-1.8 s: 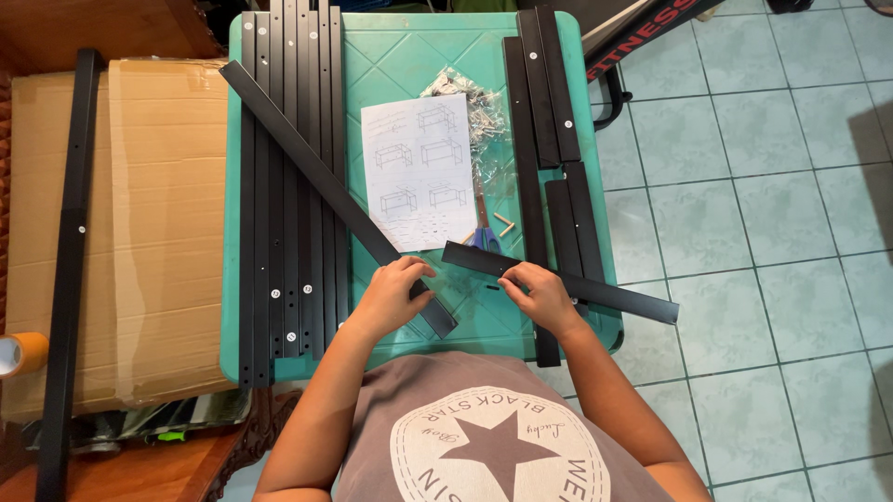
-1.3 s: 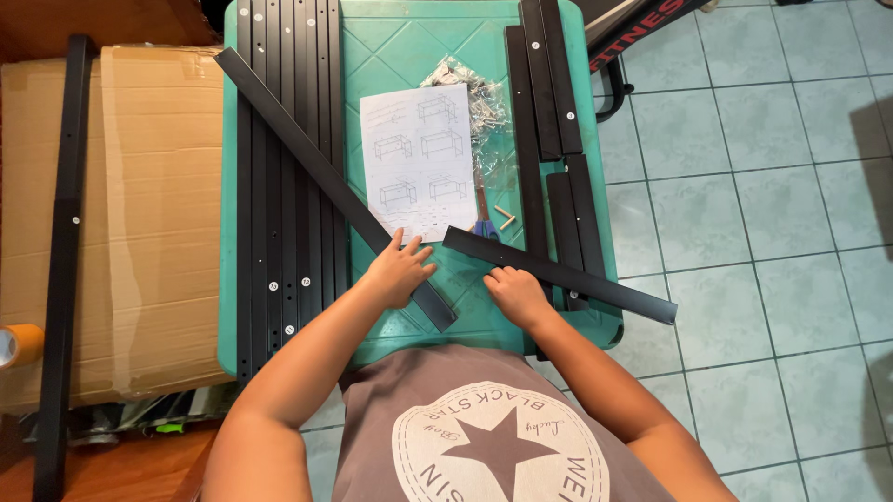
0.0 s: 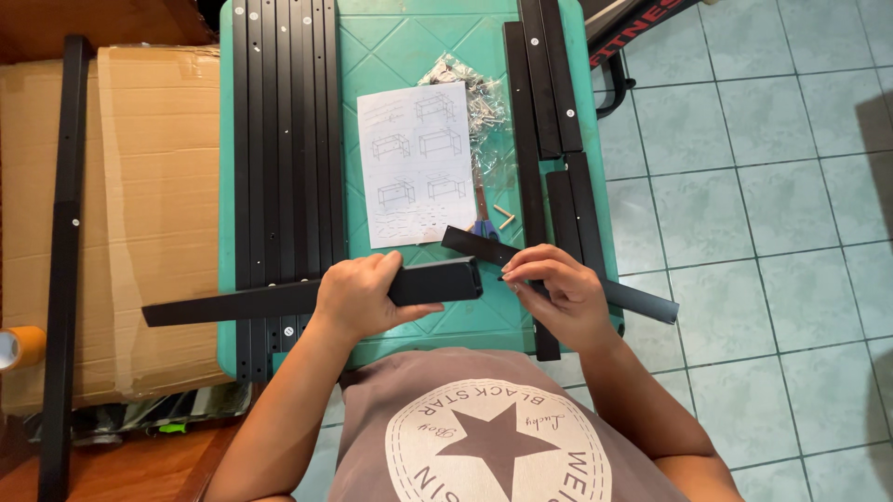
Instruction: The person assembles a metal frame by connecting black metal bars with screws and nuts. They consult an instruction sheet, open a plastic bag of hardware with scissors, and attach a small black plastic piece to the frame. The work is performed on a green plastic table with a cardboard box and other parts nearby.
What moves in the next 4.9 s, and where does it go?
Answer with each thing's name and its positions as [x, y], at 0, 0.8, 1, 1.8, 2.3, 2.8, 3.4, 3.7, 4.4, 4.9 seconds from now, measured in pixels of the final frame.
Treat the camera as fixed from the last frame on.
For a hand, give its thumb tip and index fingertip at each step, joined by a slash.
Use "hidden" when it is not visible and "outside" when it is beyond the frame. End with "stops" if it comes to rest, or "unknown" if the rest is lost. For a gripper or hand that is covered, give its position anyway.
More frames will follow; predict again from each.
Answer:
long black metal bar: [315, 297] [325, 285] [320, 292] [320, 245] [320, 256] stops
shorter black metal bar: [561, 275] [561, 275] [561, 275] [561, 275] [559, 274] [549, 250] [300, 335] [267, 380] [281, 373] [270, 381]
small black threaded stud: [501, 278] [503, 279] [505, 259] [489, 264] [442, 277] [341, 304] [232, 489] outside outside outside
left hand: [439, 309]/[384, 282] [435, 310]/[397, 281] [433, 295]/[423, 277] [478, 286]/[470, 257] [442, 283]/[439, 275] [341, 309]/[334, 303] [243, 484]/[216, 497] outside outside outside
right hand: [516, 287]/[512, 280] [516, 279]/[518, 267] [520, 248]/[519, 239] [503, 257]/[497, 254] [477, 268]/[482, 237] [471, 265]/[449, 228] [321, 388]/[255, 366] [293, 431]/[231, 414] [310, 413]/[233, 410] [303, 413]/[220, 415]

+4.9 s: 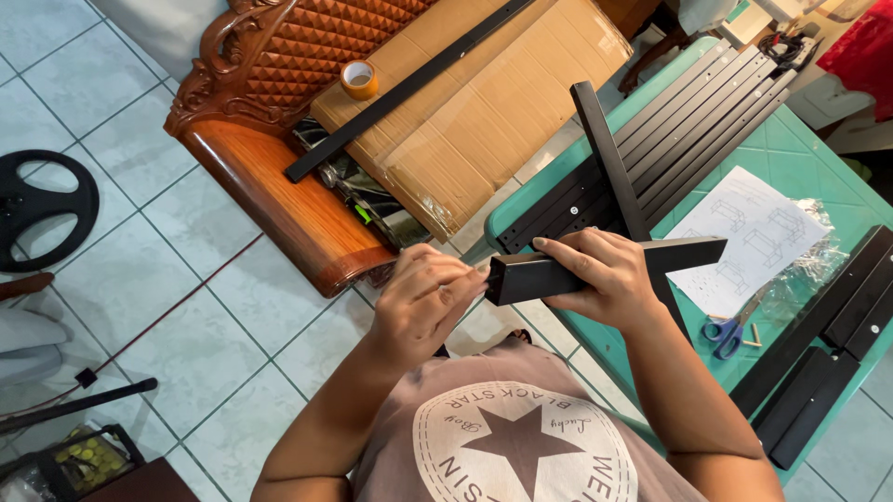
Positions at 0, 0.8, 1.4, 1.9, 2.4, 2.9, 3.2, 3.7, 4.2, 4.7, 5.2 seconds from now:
shorter black metal bar: [614, 265] [614, 252] [493, 236] [519, 278] [537, 256] [535, 246] [526, 255] [510, 209] [489, 175] [481, 173] [472, 167]
small black threaded stud: [484, 280] hidden hidden hidden hidden [661, 275] [659, 270] [644, 246] [622, 226] stops
left hand: [484, 289]/[482, 274] [454, 278]/[457, 264] [471, 199]/[482, 193] [505, 238]/[517, 250] [557, 304]/[550, 242] [586, 295]/[545, 235] [587, 297]/[541, 242] [573, 264]/[535, 205] [557, 241]/[527, 181] [559, 237]/[525, 181] [558, 232]/[520, 177]
right hand: [541, 292]/[540, 237] [550, 287]/[557, 224] [496, 271]/[534, 208] [525, 255]/[514, 245] [662, 258]/[666, 245] [672, 281]/[685, 270] [658, 280]/[676, 268] [648, 257]/[656, 240] [618, 233]/[640, 231] [616, 222]/[641, 216] [629, 219]/[641, 221]

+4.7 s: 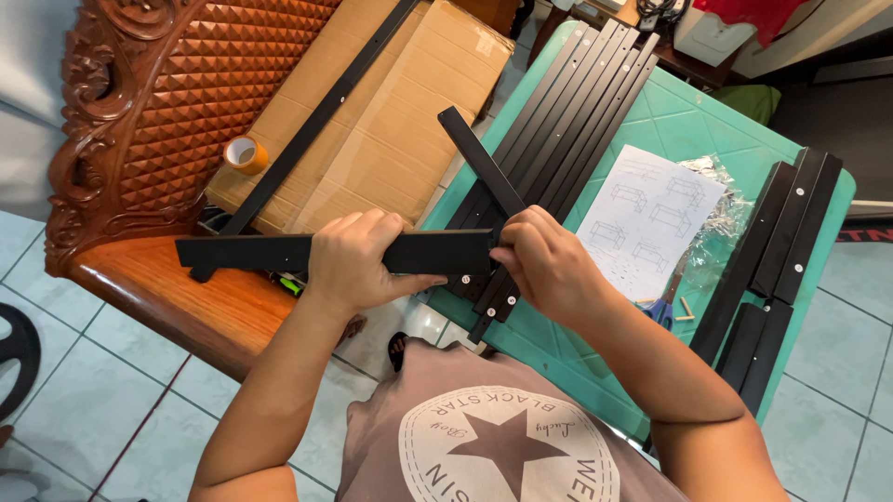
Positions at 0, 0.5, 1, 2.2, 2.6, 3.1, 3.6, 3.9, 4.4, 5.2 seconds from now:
long black metal bar: [519, 215] [519, 215] [519, 215] [519, 215] [519, 215] [519, 215] [495, 248] [502, 243] [540, 251] [593, 349]
shorter black metal bar: [335, 252] [322, 251] [313, 246] [307, 237] [292, 216] [332, 192] [313, 229] [315, 261] [328, 246] [357, 256]
small black threaded stud: [494, 252] [495, 247] [494, 247] [498, 247] [481, 258] [491, 295] [464, 266] [454, 268] [467, 260] [501, 350]
left hand: [447, 277]/[399, 235] [444, 273]/[391, 233] [441, 271]/[388, 230] [444, 271]/[392, 226] [422, 270]/[374, 222] [433, 284]/[405, 226] [415, 277]/[388, 240] [414, 287]/[376, 259] [423, 277]/[384, 244] [443, 342]/[413, 270]
right hand: [489, 250]/[504, 240] [502, 242]/[510, 242] [503, 258]/[511, 233] [501, 259]/[508, 236] [484, 268]/[489, 250] [489, 302]/[496, 291] [513, 286]/[524, 272] [497, 273]/[522, 244] [569, 350]/[572, 316] [626, 376]/[643, 367]

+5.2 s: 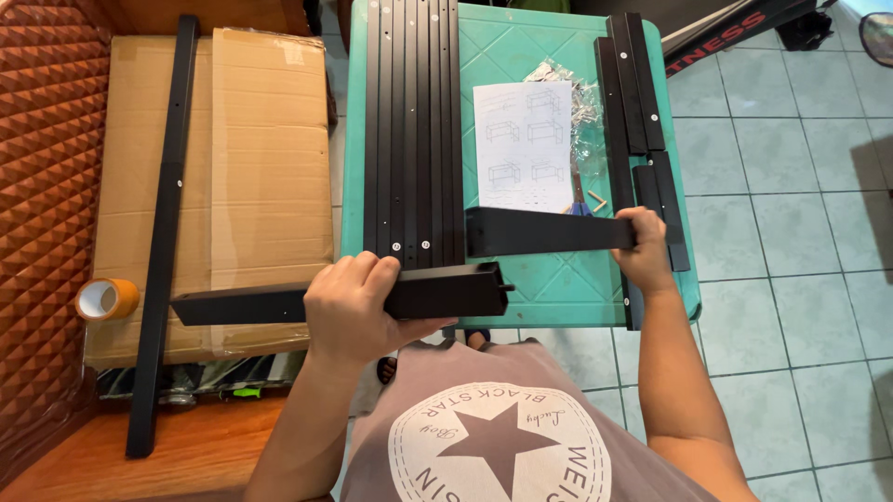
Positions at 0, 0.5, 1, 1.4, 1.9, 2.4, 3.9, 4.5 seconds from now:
long black metal bar: [572, 231] [585, 140] [557, 169] [514, 172] [543, 158] [559, 172] [521, 207] [521, 206]
shorter black metal bar: [332, 300] [278, 301] [142, 358] [99, 395] [99, 376] [118, 341] [254, 350] [253, 347]
small black threaded stud: [508, 287] [434, 261] [354, 266] [359, 270] hidden hidden hidden hidden
left hand: [457, 315]/[389, 276] [399, 290]/[333, 269] [319, 305]/[227, 310] [314, 314]/[219, 323] [315, 303]/[230, 295] [315, 292]/[244, 286] [369, 319]/[334, 312] [372, 314]/[336, 305]
right hand: [610, 235]/[618, 218] [582, 213]/[609, 149] [512, 190]/[499, 163] [479, 189]/[470, 165] [487, 184]/[475, 161] [503, 224]/[471, 188] [450, 281]/[430, 260] [445, 280]/[423, 258]

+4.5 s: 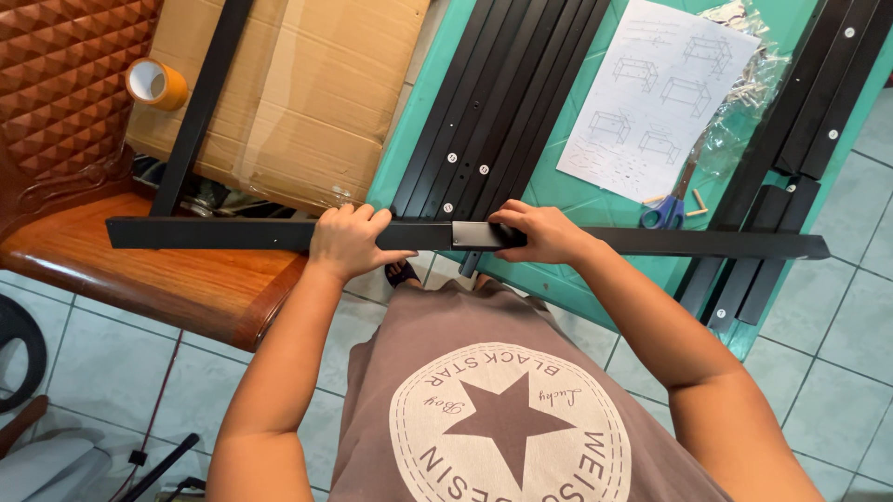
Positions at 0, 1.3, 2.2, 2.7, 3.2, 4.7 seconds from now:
long black metal bar: [639, 241] [645, 241] [632, 249] [640, 243] [643, 235] [644, 219]
right hand: [501, 258]/[490, 222] [492, 240]/[474, 224] [483, 266]/[471, 227] [483, 254]/[470, 230] [482, 249]/[466, 228] [473, 228]/[466, 215]

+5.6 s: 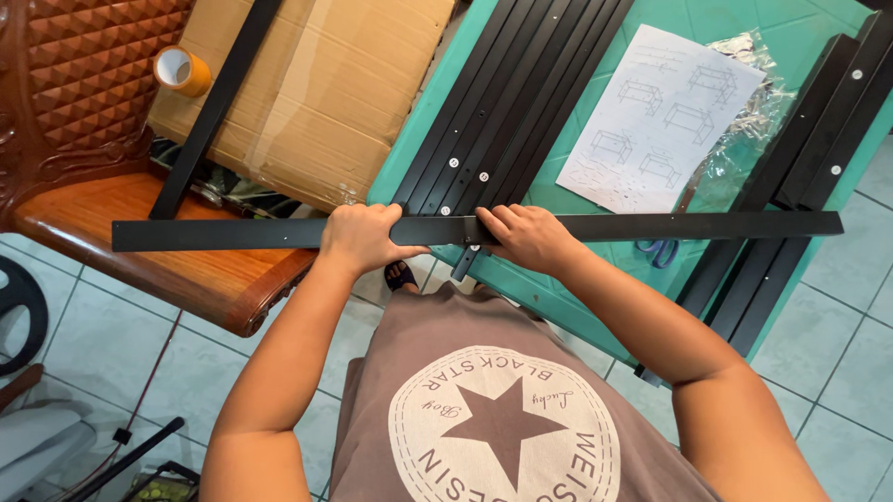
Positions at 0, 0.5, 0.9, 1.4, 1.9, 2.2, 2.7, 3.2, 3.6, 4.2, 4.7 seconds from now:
long black metal bar: [653, 226] [667, 222] [683, 214] [672, 218] [683, 217] [681, 230] [697, 201] [703, 187] [695, 215] [664, 216] [658, 209]
shorter black metal bar: [289, 233] [285, 228] [295, 236] [282, 227] [291, 237] [292, 249] [307, 247] [329, 243] [313, 215] [288, 201] [286, 208]
left hand: [425, 252]/[387, 227] [427, 249]/[387, 221] [430, 248]/[389, 225] [424, 245]/[383, 220] [430, 251]/[387, 227] [447, 259]/[443, 226] [464, 248]/[445, 231] [471, 238]/[448, 218] [458, 226]/[446, 206] [449, 217]/[447, 201] [452, 220]/[450, 205]
right hand: [489, 249]/[481, 209] [497, 241]/[480, 218] [496, 237]/[510, 239] [470, 230]/[507, 218] [474, 234]/[511, 224] [477, 261]/[507, 230] [496, 217]/[498, 215] [501, 213]/[499, 203] [504, 222]/[492, 194] [501, 217]/[496, 199] [502, 213]/[494, 196]

